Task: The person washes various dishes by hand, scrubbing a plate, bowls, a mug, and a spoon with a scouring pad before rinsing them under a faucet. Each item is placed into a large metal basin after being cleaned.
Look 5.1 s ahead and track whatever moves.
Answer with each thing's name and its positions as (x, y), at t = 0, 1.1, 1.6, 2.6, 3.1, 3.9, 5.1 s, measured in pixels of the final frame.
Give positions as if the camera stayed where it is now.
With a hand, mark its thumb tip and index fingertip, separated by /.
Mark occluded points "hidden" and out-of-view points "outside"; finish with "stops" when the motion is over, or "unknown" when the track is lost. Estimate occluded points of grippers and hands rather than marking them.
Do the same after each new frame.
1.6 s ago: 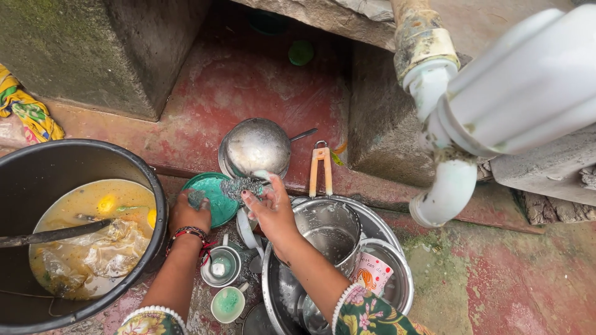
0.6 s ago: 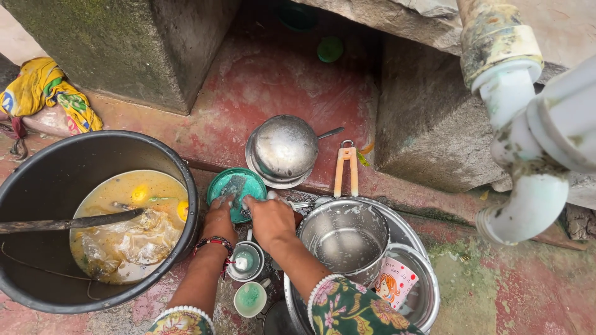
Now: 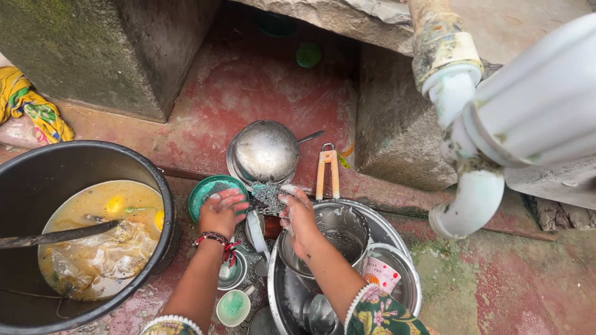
steel wool scrubber: (266, 195) (336, 189) (363, 185) (354, 199) (354, 198) hidden (315, 228)
steel pot with flat rim: (265, 152) (269, 152) (339, 241) (348, 250) (342, 249) (325, 246) (344, 202)
steel bowl: hidden hidden (345, 221) (351, 239) (339, 234) (274, 166) (290, 174)
left hand: (229, 201)/(233, 190) (234, 163)/(236, 157) (337, 225)/(337, 215) (334, 269)/(335, 258) (330, 253)/(336, 240) (270, 188)/(253, 189) (308, 194)/(311, 190)
right hand: (281, 197)/(281, 188) (349, 195)/(353, 193) (384, 185)/(383, 178) (371, 194)/(370, 190) (372, 193)/(371, 189) (328, 238)/(324, 218) (303, 242)/(303, 214)

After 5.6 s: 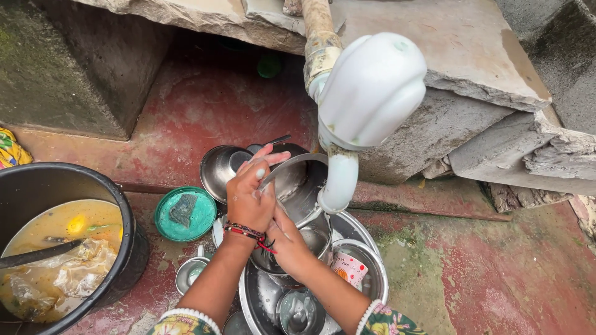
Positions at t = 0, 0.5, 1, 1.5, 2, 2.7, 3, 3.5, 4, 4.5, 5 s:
steel wool scrubber: hidden hidden hidden hidden hidden (275, 226) (296, 174) (271, 195) (273, 215) (301, 180) (301, 167)
steel pot with flat rim: (296, 187) (284, 175) (288, 167) (288, 166) (289, 173) (287, 190) (294, 186) (281, 180) (280, 186) (278, 223) (276, 200)
left hand: (269, 181)/(283, 163) (253, 168)/(252, 171) (289, 175)/(252, 167) (264, 169)/(245, 134) (268, 177)/(236, 155) (259, 211)/(234, 172) (270, 215)/(257, 163) (248, 206)/(239, 152) (255, 191)/(240, 165) (258, 180)/(257, 191) (256, 160)/(261, 178)
right hand: (263, 220)/(258, 203) (261, 232)/(262, 195) (273, 216)/(282, 178) (273, 242)/(259, 186) (268, 232)/(266, 191) (279, 230)/(268, 217) (290, 193)/(290, 183) (274, 212)/(274, 191) (268, 238)/(269, 215) (283, 184)/(305, 180) (290, 169)/(300, 158)

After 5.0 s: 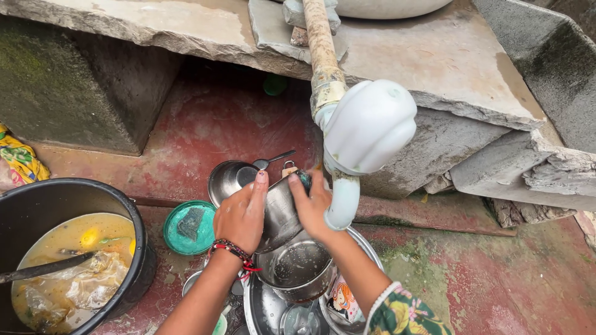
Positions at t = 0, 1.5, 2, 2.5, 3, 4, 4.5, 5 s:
steel wool scrubber: (304, 180) (324, 197) (259, 219) (191, 215) (195, 224) (192, 214) (190, 207) (186, 219)
green scouring pad: (190, 223) (190, 223) (190, 223) (182, 218) (177, 214) (235, 197) (237, 193) (252, 204)
steel pot with flat rim: (279, 212) (287, 242) (292, 251) stops
left hand: (261, 175)/(266, 191) (306, 276)/(297, 263) (263, 210)/(259, 207) (202, 207)/(184, 212) (174, 216)/(171, 222) (211, 194)/(210, 191) (196, 219)/(182, 202) (219, 196)/(212, 200)
right hand: (293, 182)/(303, 171) (332, 188)/(337, 188) (273, 207)/(267, 205) (206, 248)/(201, 234) (206, 254)/(201, 243) (243, 196)/(231, 198) (254, 184)/(243, 197) (262, 193)/(256, 192)

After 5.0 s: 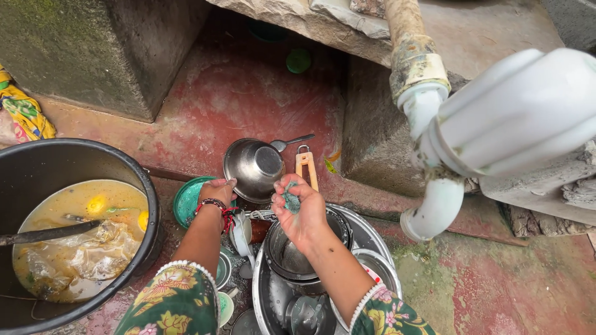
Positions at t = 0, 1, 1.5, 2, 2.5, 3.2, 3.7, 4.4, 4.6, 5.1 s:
steel wool scrubber: (207, 204) (198, 242) stops
green scouring pad: (292, 197) (316, 178) hidden hidden hidden hidden hidden hidden (295, 224) (328, 222)
steel bowl: (254, 169) (284, 192) (320, 241) (313, 217) (301, 262) (296, 236) (304, 251) (299, 207) (310, 211) (321, 231)
left hand: (236, 180)/(227, 183) (270, 154)/(270, 172) (333, 203)/(314, 220) (319, 188)/(299, 210) (281, 195)/(285, 209) (245, 182)/(252, 215) (265, 250)/(288, 244) (269, 242)/(268, 179) (278, 238)/(274, 174) (290, 243)/(302, 180)
right hand: (292, 184)/(286, 182) (328, 155)/(316, 159) (348, 176)/(332, 163) (348, 177)/(322, 174) (305, 194)/(296, 167) (350, 202)/(326, 204) (359, 179)/(340, 200) (289, 260)/(280, 235) (306, 223)/(295, 197) (315, 233)/(309, 229)

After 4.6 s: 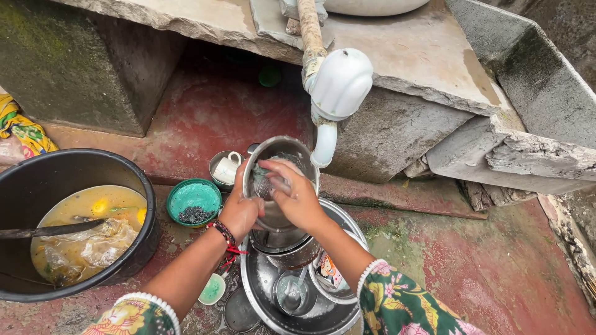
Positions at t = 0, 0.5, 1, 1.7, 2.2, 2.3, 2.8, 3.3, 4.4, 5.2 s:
green scouring pad: (262, 179) (293, 187) (297, 181) (303, 171) (275, 172) (280, 210) (286, 204) (291, 200) hidden (287, 203)
steel bowl: (280, 181) (287, 191) (288, 189) (292, 189) (293, 188) (286, 170) (290, 206) (282, 196) (288, 211) (275, 203)
left hand: (258, 206)/(253, 157) (266, 206)/(270, 155) (263, 202)/(272, 156) (268, 203)/(273, 154) (264, 203)/(269, 154) (258, 191)/(263, 143) (262, 212)/(276, 166) (254, 207)/(257, 160) (262, 212)/(253, 198) (218, 200)/(217, 191)
right hand: (277, 189)/(266, 167) (288, 203)/(283, 200) (301, 176)/(293, 167) (310, 176)/(309, 149) (286, 190)/(275, 172) (281, 213)/(263, 187) (286, 215)/(267, 193) (287, 217)/(291, 205) (274, 236)/(282, 226) (269, 222)/(271, 210)

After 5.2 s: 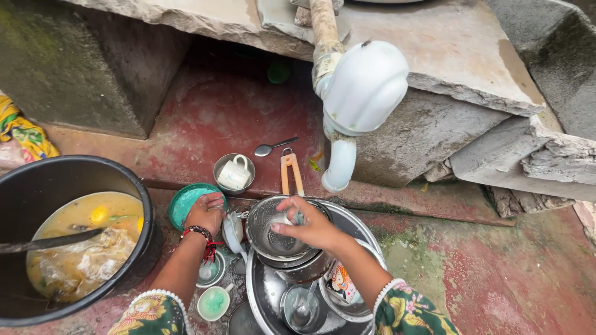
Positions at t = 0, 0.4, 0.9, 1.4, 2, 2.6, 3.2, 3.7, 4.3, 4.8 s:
green scouring pad: (294, 218) (280, 203) (275, 204) (300, 201) (293, 185) (285, 167) (280, 177) (274, 187) (289, 180) (299, 176)
white mug: (234, 174) (234, 174) (238, 175) (253, 183) (282, 173) (291, 192) (286, 196) (269, 192) (261, 180) (274, 193)
left hand: (218, 207)/(218, 198) (232, 191)/(218, 163) (234, 177)/(228, 184) (246, 170)/(251, 178) (286, 196)/(292, 188) (277, 161)/(285, 169) (312, 196)/(293, 184) (257, 175)/(268, 177) (263, 162)/(268, 170) (264, 181)/(268, 178)
right hand: (273, 239)/(276, 225) (288, 202)/(288, 183) (276, 201)/(274, 184) (318, 172)/(308, 198) (279, 181)/(284, 182) (312, 156)/(283, 162) (318, 150)/(309, 163) (279, 193)/(268, 169) (281, 182)/(278, 144) (290, 167)/(281, 167)

